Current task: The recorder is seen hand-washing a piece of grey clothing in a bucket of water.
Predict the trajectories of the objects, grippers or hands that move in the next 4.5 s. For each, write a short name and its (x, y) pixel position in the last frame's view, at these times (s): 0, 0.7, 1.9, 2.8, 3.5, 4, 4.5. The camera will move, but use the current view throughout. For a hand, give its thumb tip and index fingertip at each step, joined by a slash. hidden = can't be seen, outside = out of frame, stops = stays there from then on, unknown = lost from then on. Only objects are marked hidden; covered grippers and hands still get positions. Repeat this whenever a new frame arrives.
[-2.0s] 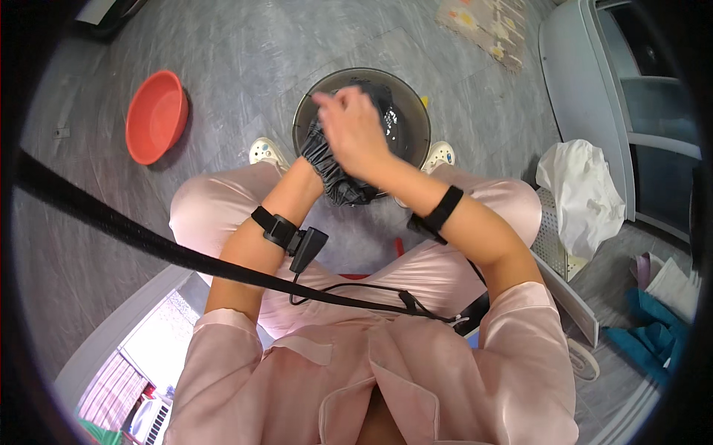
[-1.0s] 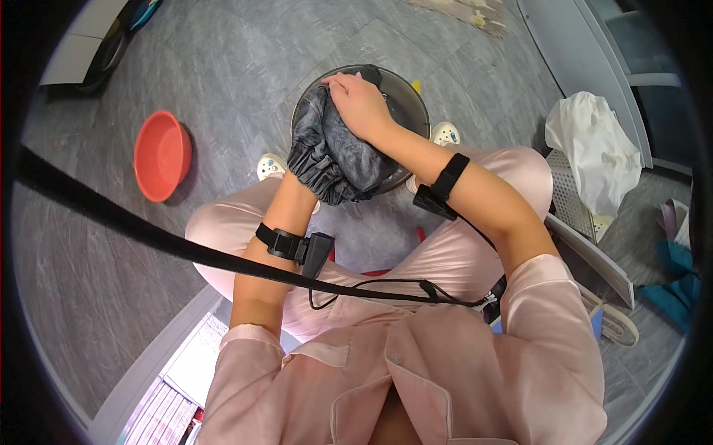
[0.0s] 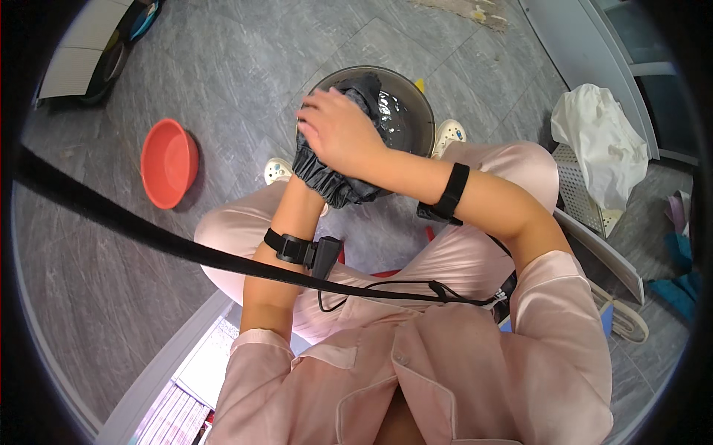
dark grey denim shorts: (334, 178) (340, 130) (324, 120) (336, 140) (365, 109) (363, 113) hidden
yellow soap bar: hidden (401, 82) (359, 130) hidden hidden hidden hidden
left hand: (332, 105)/(346, 96) (343, 108)/(351, 99) (340, 110)/(343, 103) (358, 116)/(350, 101) (357, 129)/(349, 104) (335, 138)/(330, 117) unknown
right hand: (308, 121)/(305, 110) (402, 55)/(382, 75) (325, 103)/(317, 121) (332, 94)/(329, 86) (300, 127)/(297, 117) (306, 143)/(297, 133) (321, 104)/(317, 99)

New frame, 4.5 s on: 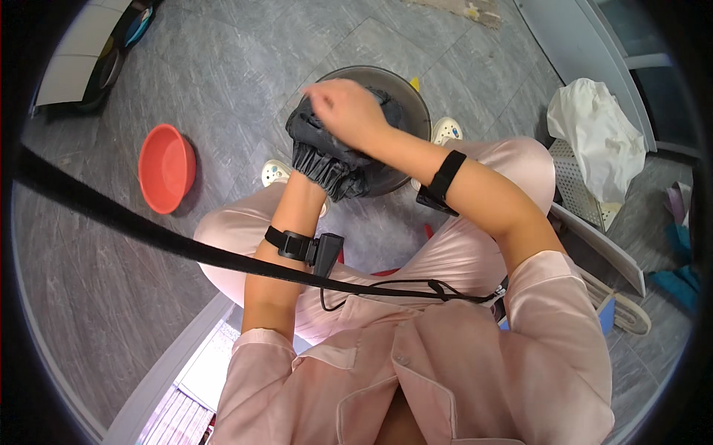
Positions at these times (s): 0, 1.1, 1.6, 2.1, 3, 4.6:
dark grey denim shorts: hidden (335, 168) (332, 137) (315, 134) (345, 97) (348, 143)
yellow soap bar: hidden (310, 116) (375, 50) (371, 99) (423, 42) (363, 68)
right hand: (311, 107)/(308, 102) (301, 125)/(309, 124) (355, 48)/(355, 63) (347, 119)/(355, 109) (403, 8)/(391, 12) (329, 88)/(347, 88)

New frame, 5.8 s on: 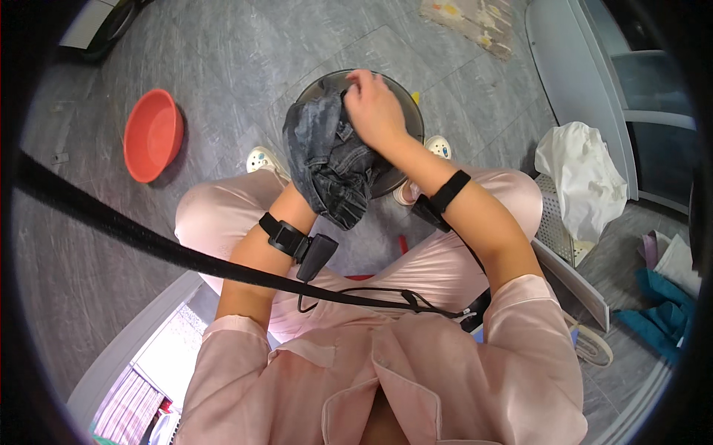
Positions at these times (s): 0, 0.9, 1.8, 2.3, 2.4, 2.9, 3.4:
dark grey denim shorts: (332, 154) hidden (333, 148) (326, 150) (332, 149) (334, 143) (362, 104)
yellow soap bar: hidden hidden hidden (363, 107) (372, 110) (378, 97) (385, 82)
right hand: (348, 92)/(349, 87) (336, 106)/(330, 98) (346, 91)/(366, 117) (339, 102)/(351, 118) (346, 104)/(360, 114) (358, 96)/(352, 108) (361, 87)/(385, 93)

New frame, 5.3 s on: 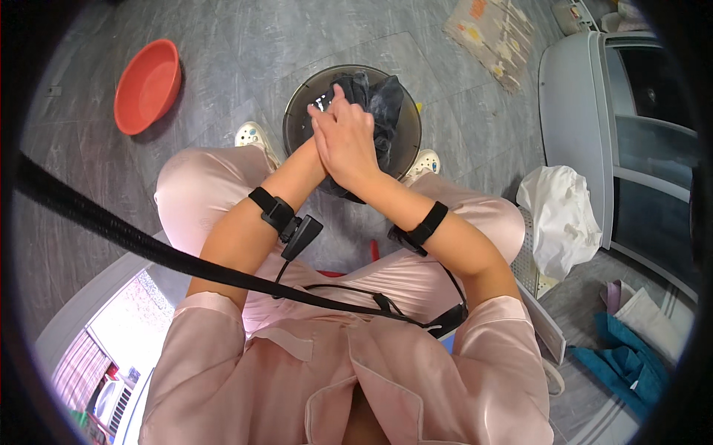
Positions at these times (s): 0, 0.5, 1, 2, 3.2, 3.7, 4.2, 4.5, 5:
dark grey denim shorts: (381, 122) (374, 160) (370, 169) (371, 163) (393, 119) (374, 123) (369, 123) (386, 111) (372, 113)
yellow soap bar: hidden hidden hidden hidden hidden (442, 105) (423, 95) (446, 106) (421, 80)
left hand: (341, 116)/(358, 107) (374, 97)/(394, 107) (368, 100)/(389, 108) (366, 96)/(389, 103) (354, 103)/(379, 100) (344, 76)/(379, 83) (347, 80)/(366, 86) (347, 95)/(369, 102) (348, 83)/(372, 90)
right hand: (342, 103)/(339, 91) (374, 86)/(372, 83) (359, 97)/(361, 101) (364, 100)/(364, 97) (332, 116)/(331, 116) (448, 71)/(433, 88) (397, 89)/(392, 94) (428, 68)/(417, 71) (395, 68)/(412, 71)

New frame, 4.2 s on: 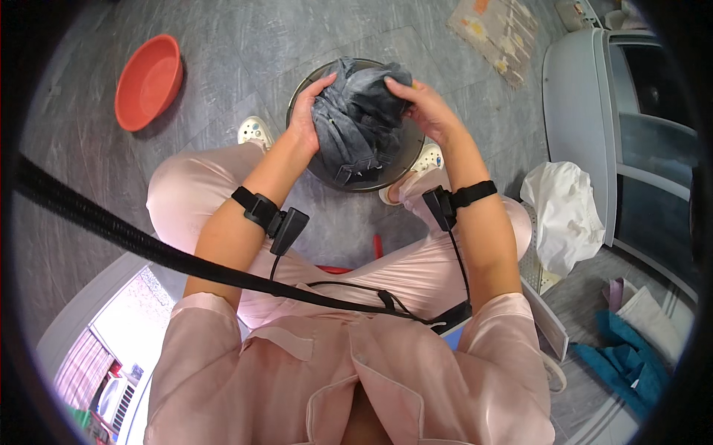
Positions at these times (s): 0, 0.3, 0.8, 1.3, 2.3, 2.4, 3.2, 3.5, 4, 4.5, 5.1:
dark grey denim shorts: (360, 117) (377, 104) (362, 107) (358, 138) (362, 139) (363, 131) (364, 117) (353, 132) (365, 118) (360, 120) (356, 105)
yellow soap bar: (414, 86) (439, 96) (411, 70) hidden hidden hidden hidden hidden hidden hidden hidden
left hand: (335, 74)/(355, 80) (337, 90)/(360, 96) (336, 77)/(362, 83) (344, 85)/(374, 91) (356, 86)/(382, 93) (358, 85)/(385, 93) (346, 77)/(381, 84) (344, 84)/(376, 89) (353, 75)/(388, 83) (344, 80)/(375, 85) (327, 59)/(362, 69)
right hand: (387, 80)/(382, 86) (418, 57)/(407, 61) (384, 60)/(401, 61) (356, 84)/(363, 70) (373, 80)/(372, 65) (383, 73)/(383, 59) (386, 70)/(382, 58) (369, 83)/(362, 71) (389, 78)/(392, 65) (367, 73)/(368, 62) (371, 92)/(374, 106)

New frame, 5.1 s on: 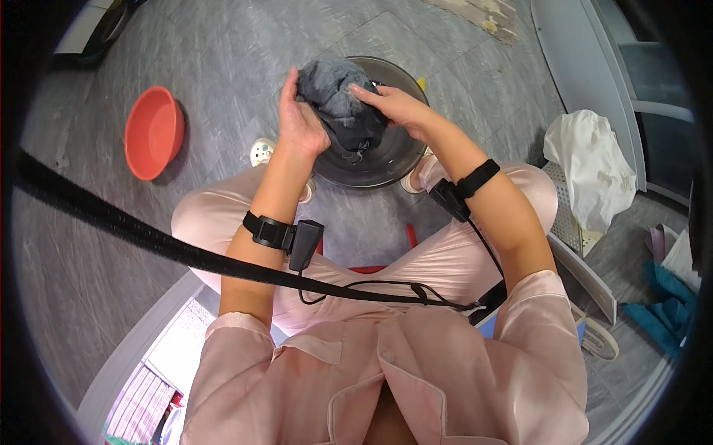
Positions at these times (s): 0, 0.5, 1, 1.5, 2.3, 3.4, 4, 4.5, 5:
dark grey denim shorts: (342, 106) (364, 90) (364, 107) (357, 149) (354, 133) (376, 152) (377, 148) (368, 137) (382, 147)
left hand: (298, 71)/(337, 70) (336, 84)/(342, 103) (336, 80)/(360, 81) (338, 87)/(359, 84) (340, 95)/(361, 89) (317, 107)/(337, 104) (326, 103)/(347, 99) (315, 100)/(334, 94) (333, 97)/(353, 92)
right hand: (351, 89)/(364, 101) (390, 38)/(388, 46) (365, 47)/(369, 66) (336, 88)/(331, 86) (351, 76)/(347, 72) (326, 117)/(328, 103) (344, 98)/(341, 93) (314, 119)/(313, 107) (344, 98)/(338, 92)

